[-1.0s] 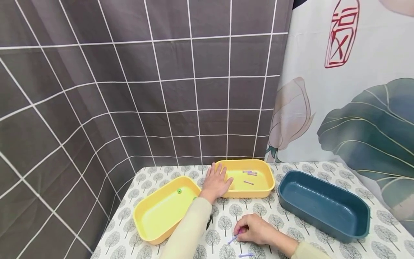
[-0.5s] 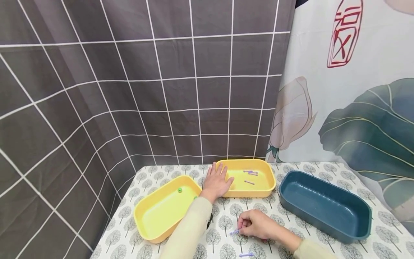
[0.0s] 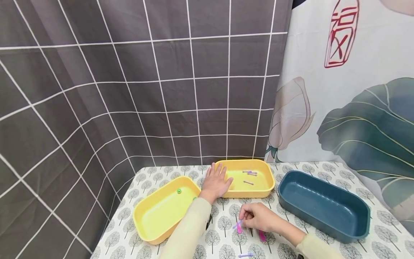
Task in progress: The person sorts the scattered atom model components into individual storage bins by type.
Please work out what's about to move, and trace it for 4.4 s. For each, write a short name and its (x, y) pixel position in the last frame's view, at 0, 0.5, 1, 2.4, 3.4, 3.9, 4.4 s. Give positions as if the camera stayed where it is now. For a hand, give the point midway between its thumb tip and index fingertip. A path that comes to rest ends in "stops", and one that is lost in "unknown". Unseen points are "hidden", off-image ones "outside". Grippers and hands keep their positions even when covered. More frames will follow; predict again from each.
light purple bond stick: (237, 224) (239, 211) (244, 201) (250, 172) stops
right hand: (244, 225) (247, 214) (250, 204) (256, 174) (258, 170) (257, 178) (257, 193)

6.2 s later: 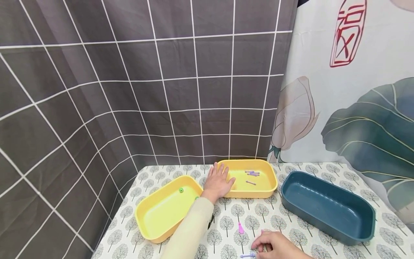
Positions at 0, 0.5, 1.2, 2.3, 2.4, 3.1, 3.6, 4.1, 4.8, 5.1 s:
light purple bond stick: (248, 256) (248, 256) (252, 257) (248, 245) (247, 242) (246, 217) (246, 200) (246, 190) (249, 174) (250, 172)
right hand: (257, 255) (257, 257) (257, 258) (255, 246) (254, 243) (253, 218) (253, 203) (254, 191) (256, 176) (257, 173)

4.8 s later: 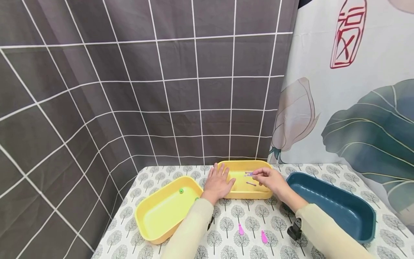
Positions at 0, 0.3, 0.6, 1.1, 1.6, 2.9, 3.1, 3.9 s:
light purple bond stick: (249, 175) (250, 173) (251, 170) (252, 169) (264, 181) stops
right hand: (256, 177) (257, 174) (258, 171) (259, 170) (260, 168) (289, 171) (295, 174) (329, 187)

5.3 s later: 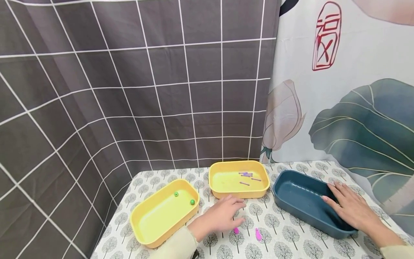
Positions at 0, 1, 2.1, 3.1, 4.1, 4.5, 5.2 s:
pink teardrop orbital piece: (236, 231) (236, 231) (243, 224) (255, 214) (274, 203) (282, 198) (288, 190)
left hand: (248, 213) (238, 228) (242, 226) (255, 217) (274, 205) (281, 200) (289, 191)

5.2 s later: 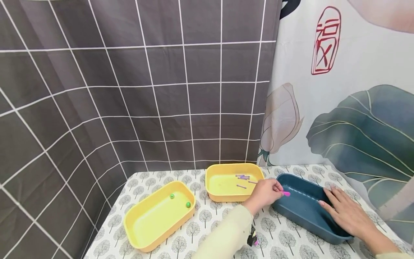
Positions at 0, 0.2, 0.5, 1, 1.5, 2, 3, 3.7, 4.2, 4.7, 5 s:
pink teardrop orbital piece: (285, 194) (289, 193) (293, 192) (295, 186) (291, 199) stops
left hand: (286, 194) (288, 194) (292, 192) (297, 187) (292, 192) (277, 220) (259, 231) (256, 235) stops

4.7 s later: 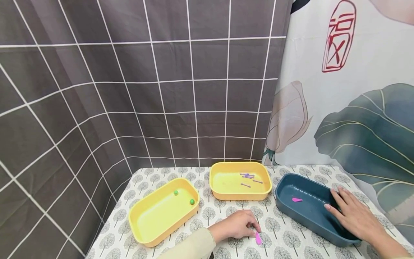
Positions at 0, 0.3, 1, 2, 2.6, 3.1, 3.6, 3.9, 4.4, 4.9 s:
pink teardrop orbital piece: (258, 240) (261, 239) (262, 234) (274, 225) (286, 216) (297, 207) (304, 200) (305, 198) (310, 212) (310, 212)
left hand: (261, 237) (261, 238) (261, 235) (274, 224) (286, 216) (296, 206) (304, 200) (305, 197) (309, 196) (300, 197)

